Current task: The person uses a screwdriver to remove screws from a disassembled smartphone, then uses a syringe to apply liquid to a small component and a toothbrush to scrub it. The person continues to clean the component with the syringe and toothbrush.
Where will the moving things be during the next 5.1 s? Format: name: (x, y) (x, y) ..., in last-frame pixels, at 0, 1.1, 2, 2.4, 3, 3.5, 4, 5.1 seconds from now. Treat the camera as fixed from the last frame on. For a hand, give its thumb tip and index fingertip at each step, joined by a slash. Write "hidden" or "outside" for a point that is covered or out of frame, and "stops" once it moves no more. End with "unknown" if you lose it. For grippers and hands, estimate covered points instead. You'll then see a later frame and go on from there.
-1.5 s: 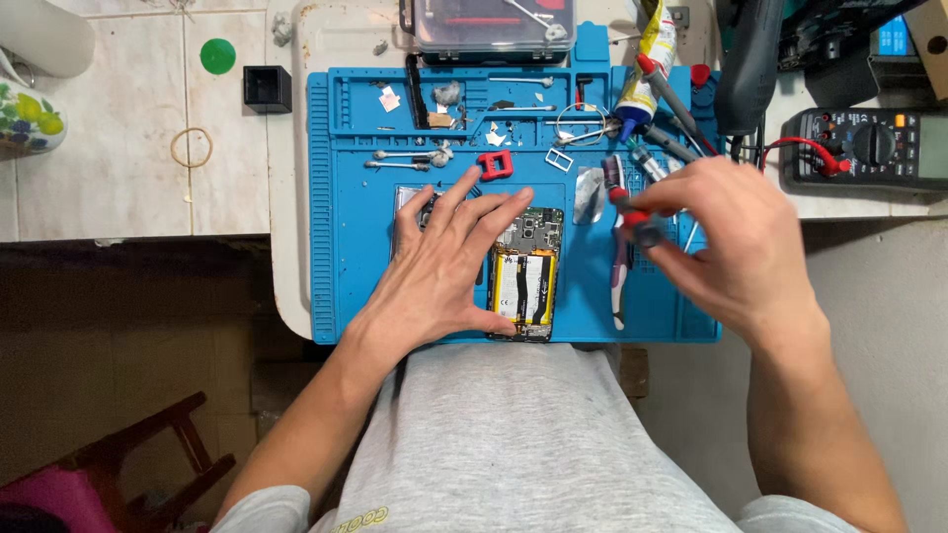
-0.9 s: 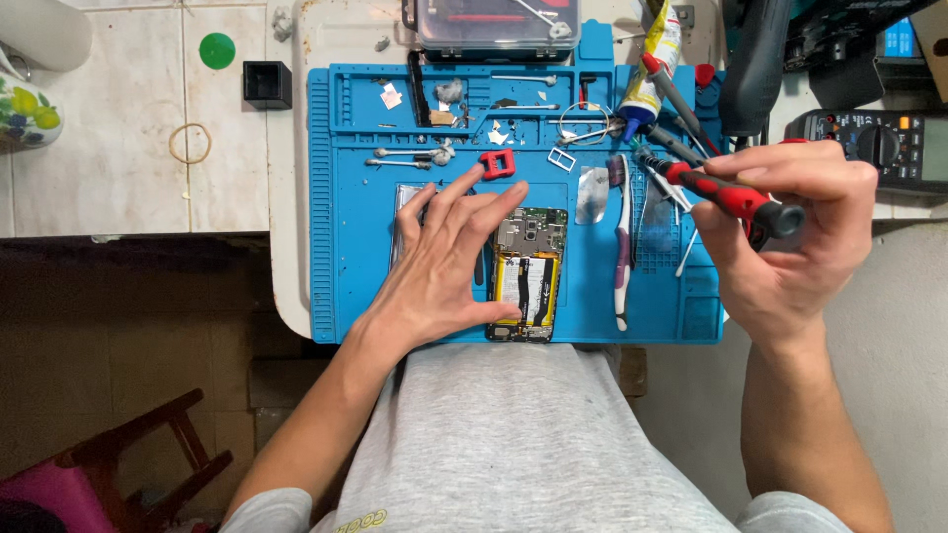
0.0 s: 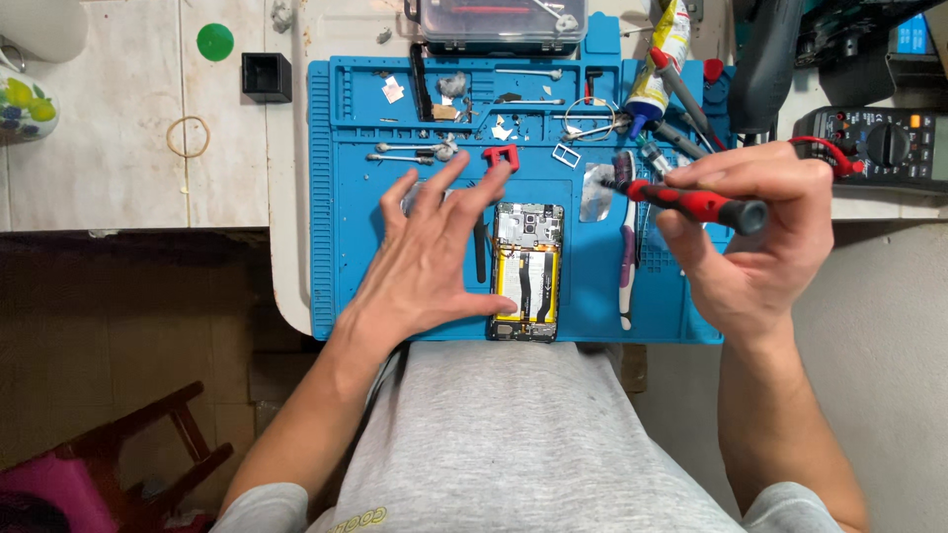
red and black precision screwdriver: (681, 200) (672, 194) (609, 195) (622, 188) (606, 171) (569, 181) (571, 188) (565, 190)
left hand: (523, 320)/(498, 167) (521, 310)/(512, 186) (515, 309)/(505, 172) (519, 313)/(511, 185) stops
right hand: (666, 215)/(722, 186) (658, 200)/(771, 171) (605, 207)/(685, 186) (620, 199)/(706, 170) (607, 179)/(692, 147) (560, 195)/(619, 157) (562, 205)/(619, 166) (562, 205)/(619, 166)

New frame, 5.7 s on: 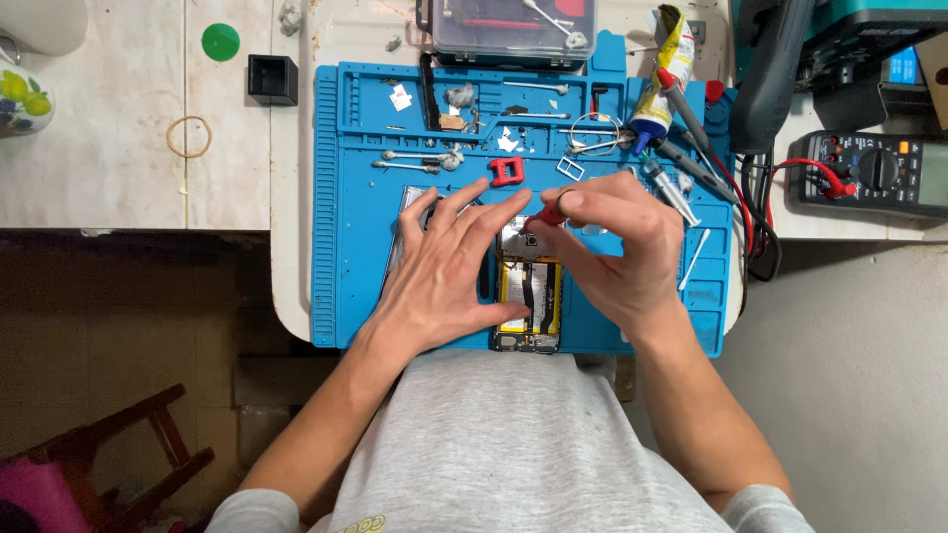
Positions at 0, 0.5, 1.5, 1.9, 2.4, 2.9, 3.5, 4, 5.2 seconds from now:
right hand: (532, 224)/(575, 200) (539, 224)/(585, 206) (525, 265)/(592, 204) (537, 241)/(598, 217) (579, 209)/(593, 198) (535, 242)/(589, 187) (530, 251)/(590, 191) (576, 209)/(585, 190) (554, 209)/(587, 192)

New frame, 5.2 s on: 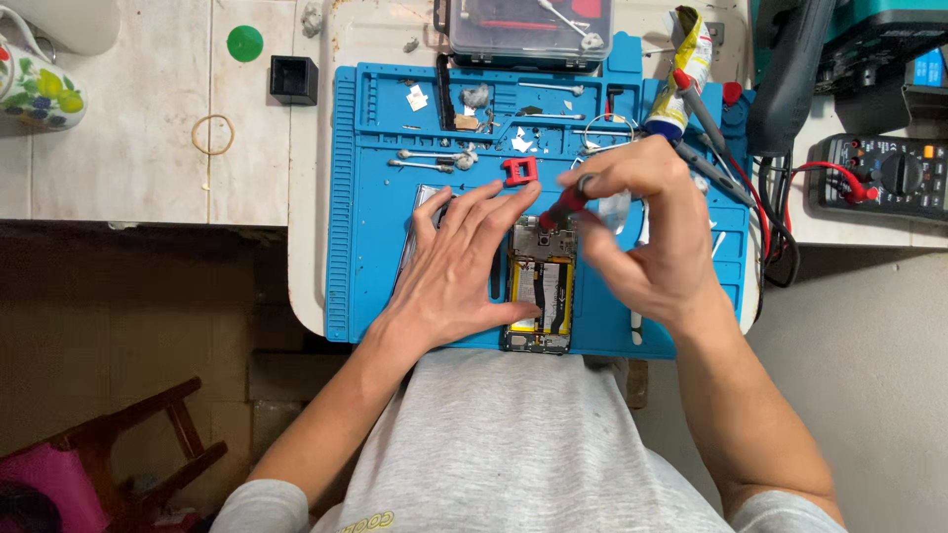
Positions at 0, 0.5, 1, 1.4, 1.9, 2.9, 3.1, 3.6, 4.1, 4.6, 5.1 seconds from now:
red and black precision screwdriver: (564, 204) (570, 213) (560, 209) (557, 205) (565, 212) (586, 204) (628, 195) (648, 195) (676, 187) (687, 184) (685, 180)
black tweezers: (496, 274) (496, 274) (496, 274) (496, 274) (496, 274) (496, 274) (496, 274) (496, 274) (496, 274) (507, 257) (464, 253)
grey phone back cover: (425, 240) (425, 240) (425, 240) (425, 240) (425, 240) (425, 240) (425, 240) (460, 252) (464, 260) (457, 268) (463, 259)
left hand: (537, 317)/(532, 192) (535, 318)/(534, 194) (541, 319)/(534, 194) (535, 317)/(535, 193) (542, 317)/(535, 194) (535, 318)/(536, 193) (541, 321)/(531, 195) (501, 295)/(482, 193) (507, 293)/(495, 207) (496, 260)/(488, 223) (441, 227)/(438, 179)
right hand: (565, 209)/(598, 192) (547, 219)/(603, 206) (549, 219)/(581, 196) (543, 209)/(593, 195) (544, 228)/(594, 196) (587, 209)/(643, 182) (648, 181)/(717, 163) (685, 171)/(754, 149) (719, 162)/(783, 145) (737, 156)/(793, 141) (731, 155)/(789, 140)

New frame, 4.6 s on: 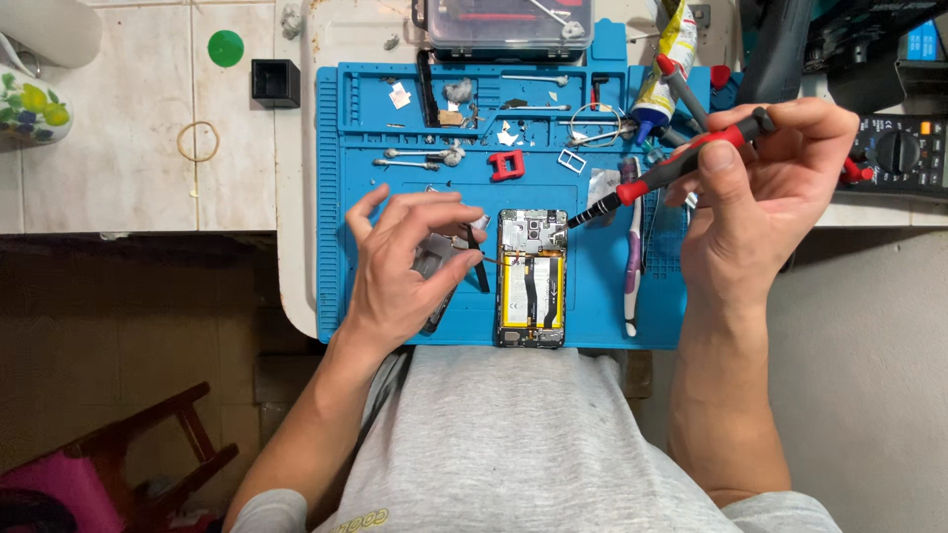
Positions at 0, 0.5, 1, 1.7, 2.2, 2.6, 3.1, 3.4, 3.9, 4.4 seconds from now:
red and black precision screwdriver: (671, 172) (669, 168) (679, 168) (680, 177) (675, 179) (679, 172) (672, 172) (667, 173) (663, 174) (702, 162)
black tweezers: (476, 255) (414, 255) (445, 232) (485, 249) (485, 252) (473, 253) (489, 247) (490, 246) (488, 245) (460, 193)
left hand: (483, 256)/(472, 219) (422, 225)/(417, 177) (469, 227)/(472, 201) (506, 244)/(508, 231) (520, 254)/(520, 231) (516, 247)/(516, 226) (522, 248)/(519, 225) (522, 248)/(521, 226) (518, 243)/(515, 228) (486, 186)/(482, 178)
right hand: (719, 142)/(777, 123) (714, 140)/(773, 123) (734, 141)/(792, 122) (733, 152)/(796, 128) (728, 156)/(790, 133) (742, 150)/(802, 140) (734, 150)/(790, 143) (731, 152)/(787, 146) (727, 151)/(781, 147) (772, 141)/(829, 139)

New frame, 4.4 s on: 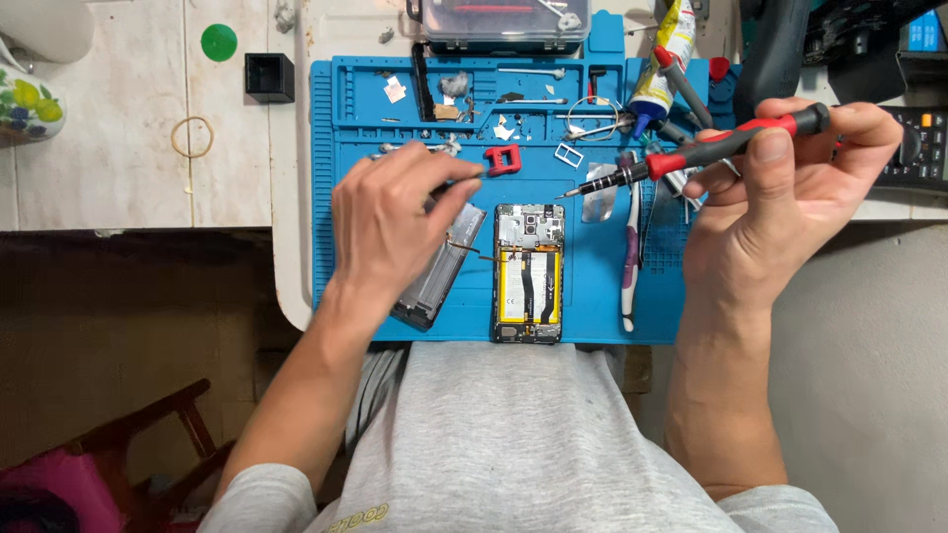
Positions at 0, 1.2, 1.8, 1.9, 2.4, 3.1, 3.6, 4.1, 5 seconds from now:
red and black precision screwdriver: (699, 154) (699, 154) (649, 167) (648, 169) (632, 171) stops
black tweezers: (449, 185) (446, 188) (489, 219) (488, 220) (485, 221) (481, 225) (478, 231) (465, 208) (422, 205)
left hand: (481, 180)/(476, 171) (463, 180)/(459, 176) (511, 302)/(503, 194) (506, 302)/(504, 191) (508, 304)/(502, 197) (509, 300)/(498, 204) (509, 282)/(499, 207) (502, 243)/(496, 194) (435, 212)/(440, 190)
right hand: (771, 131)/(828, 129) (761, 126)/(826, 124) (679, 153)/(751, 131) (678, 150)/(749, 130) (664, 155)/(736, 136) stops

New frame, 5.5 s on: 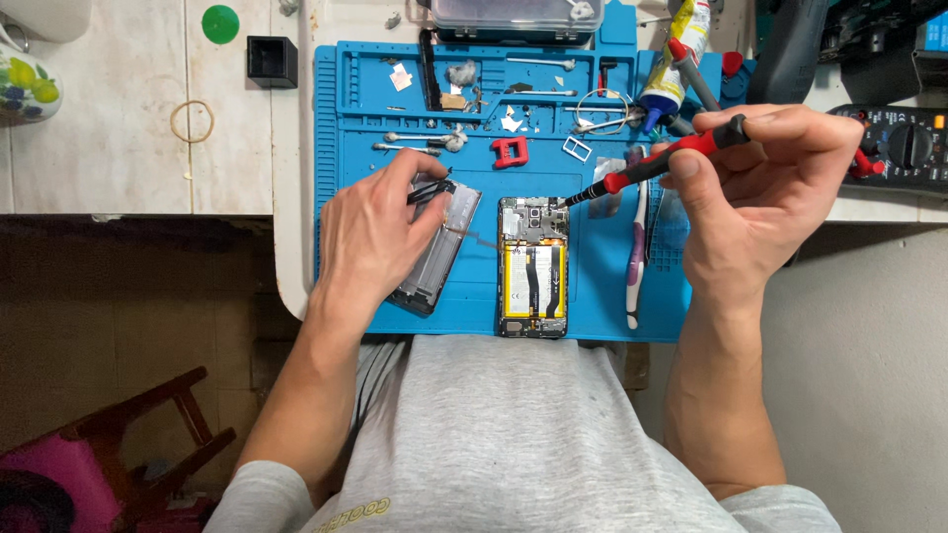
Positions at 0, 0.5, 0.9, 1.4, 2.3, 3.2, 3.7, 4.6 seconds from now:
red and black precision screwdriver: (656, 164) (649, 165) (649, 165) (651, 163) (649, 163) (620, 172) (614, 172) (572, 201)
black tweezers: (425, 192) (420, 175) (416, 184) (430, 185) (499, 223) (464, 216) (461, 214) (476, 226)
grey phone back cover: (432, 249) (433, 248) (436, 253) (441, 257) (443, 267) stops
left hand: (446, 194)/(436, 174) (453, 200)/(424, 172) (456, 204)/(415, 180) (467, 202)/(431, 185) (496, 223)/(528, 202) (456, 213)/(483, 207) (455, 213)/(480, 209) (464, 218)/(503, 214)
right hand: (684, 153)/(766, 130) (678, 154)/(759, 133) (677, 154)/(759, 132) (676, 154)/(753, 134) (670, 153)/(744, 132) (644, 166)/(714, 147) (632, 171)/(705, 150) (587, 194)/(651, 166)

